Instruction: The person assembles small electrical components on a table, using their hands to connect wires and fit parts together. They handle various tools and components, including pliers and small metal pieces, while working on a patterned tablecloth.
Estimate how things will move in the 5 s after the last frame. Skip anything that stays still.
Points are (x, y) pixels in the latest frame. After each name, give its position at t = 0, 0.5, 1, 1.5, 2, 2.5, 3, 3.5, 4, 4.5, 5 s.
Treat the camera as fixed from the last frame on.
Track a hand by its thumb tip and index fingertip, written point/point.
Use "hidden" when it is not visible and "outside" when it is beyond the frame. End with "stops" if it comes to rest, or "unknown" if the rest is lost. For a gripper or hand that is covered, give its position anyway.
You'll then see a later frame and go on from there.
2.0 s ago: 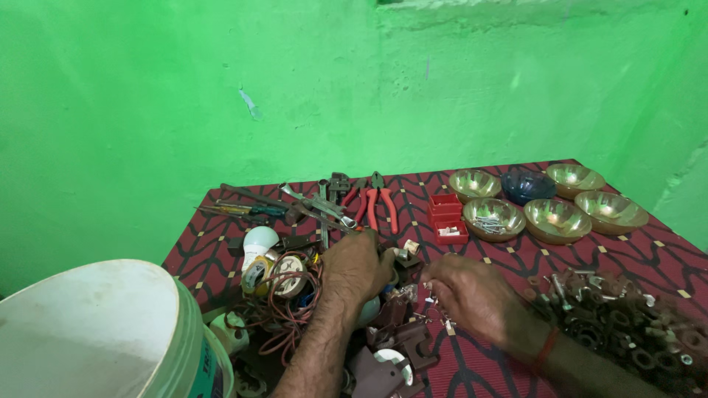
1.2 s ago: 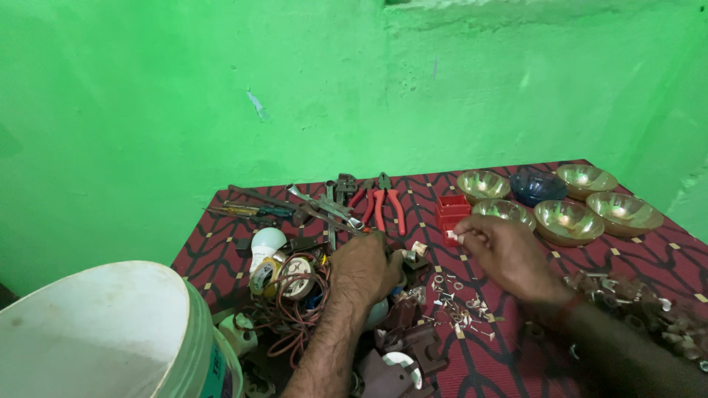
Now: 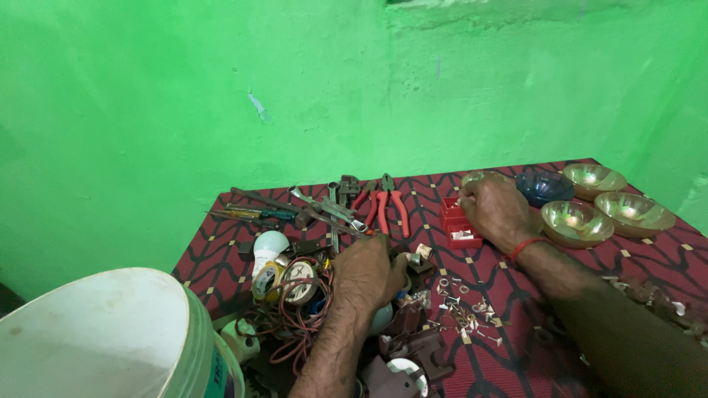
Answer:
small pale metal contact piece: hidden hidden hidden hidden hidden (459, 302) (459, 295) (464, 263) (465, 223) (460, 201) (456, 203)
right hand: (463, 198)/(464, 201) (462, 201)/(462, 199) (469, 221)/(467, 216) (474, 281)/(466, 272) (462, 305)/(457, 296) (462, 302)/(454, 289) (463, 296)/(457, 285) (469, 260)/(464, 259) (471, 223)/(471, 217) (467, 197)/(467, 197) (460, 197)/(462, 198)

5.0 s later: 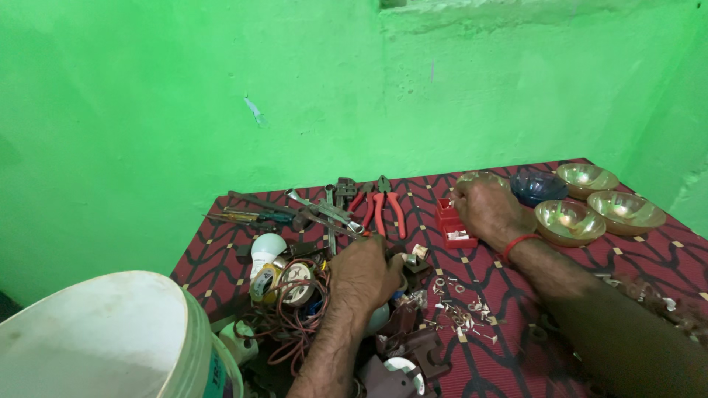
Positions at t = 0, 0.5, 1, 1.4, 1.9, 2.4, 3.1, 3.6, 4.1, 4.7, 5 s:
small pale metal contact piece: hidden hidden hidden hidden hidden (438, 290) (442, 274) (453, 237) (457, 202) (454, 203) hidden
right hand: (455, 198)/(457, 198) (460, 200)/(460, 200) (452, 244)/(451, 243) (445, 290)/(448, 288) (440, 307)/(443, 297) (439, 292)/(440, 289) (447, 275)/(444, 270) (461, 240)/(457, 242) (456, 198)/(457, 199) stops

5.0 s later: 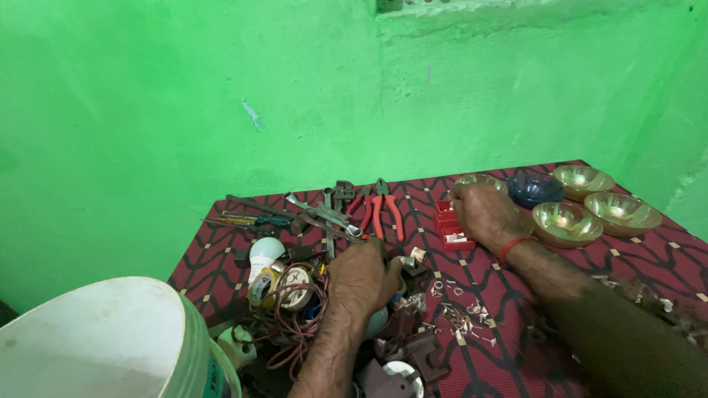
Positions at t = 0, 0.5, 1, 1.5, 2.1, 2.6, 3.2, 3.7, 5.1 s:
small pale metal contact piece: hidden hidden hidden hidden hidden (464, 294) (463, 283) (470, 249) (452, 205)
right hand: (453, 202)/(453, 200) (462, 220)/(460, 216) (470, 279)/(467, 277) (495, 313)/(479, 300) (471, 299)/(458, 290) (465, 290)/(459, 285) (467, 282)/(463, 276) (475, 249)/(468, 245) (458, 202)/(455, 200)

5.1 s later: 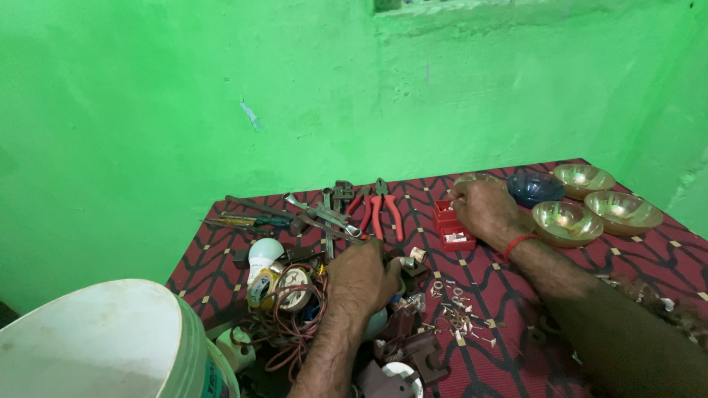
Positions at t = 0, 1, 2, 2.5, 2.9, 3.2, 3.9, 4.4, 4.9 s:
small pale metal contact piece: hidden hidden hidden (459, 304) (458, 292) (463, 262) (452, 206) (451, 206) hidden
right hand: (458, 201)/(455, 199) (469, 287)/(466, 279) (470, 306)/(463, 297) (467, 304)/(463, 292) (467, 291)/(461, 282) (472, 256)/(469, 261) (454, 199)/(458, 199) (456, 200)/(458, 200) (463, 199)/(457, 203)

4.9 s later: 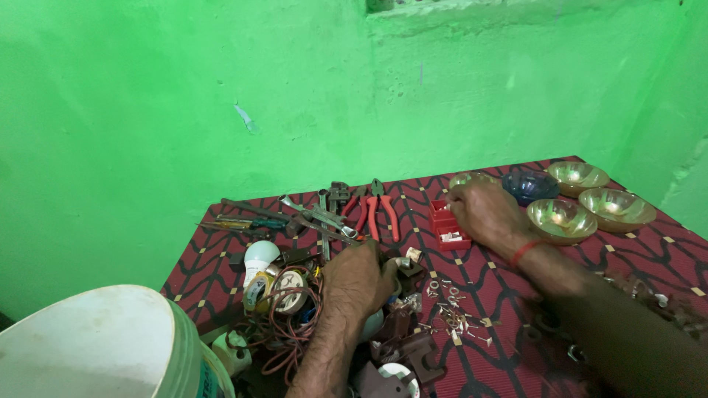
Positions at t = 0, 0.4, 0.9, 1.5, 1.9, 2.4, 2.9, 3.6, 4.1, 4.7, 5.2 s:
small pale metal contact piece: hidden hidden hidden hidden (456, 308) (456, 303) (460, 279) (452, 207) (446, 205) hidden hidden
right hand: (459, 197)/(453, 201) (454, 252)/(451, 255) (464, 302)/(448, 295) (461, 308)/(446, 297) (460, 308)/(448, 296) (459, 303)/(451, 291) (467, 274)/(463, 269) (457, 200)/(461, 202) (455, 197)/(456, 198) (456, 221)/(459, 224) (469, 295)/(463, 284)

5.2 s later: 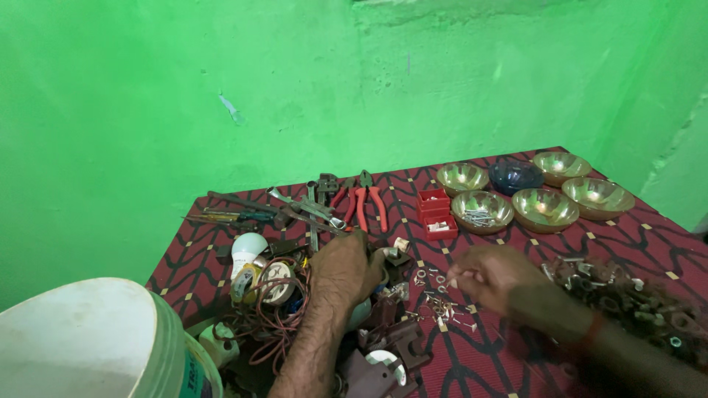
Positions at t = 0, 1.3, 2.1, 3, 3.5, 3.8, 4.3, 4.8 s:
small flat brass terminal piece: (441, 325) (442, 324) (444, 283) (438, 194) (432, 196) hidden hidden hidden
right hand: (455, 283)/(450, 273) (443, 324)/(437, 311) (453, 283)/(444, 274) (445, 190)/(445, 191) (437, 190)/(438, 192) (437, 192)/(437, 194) (445, 237)/(442, 236) (472, 313)/(466, 302)

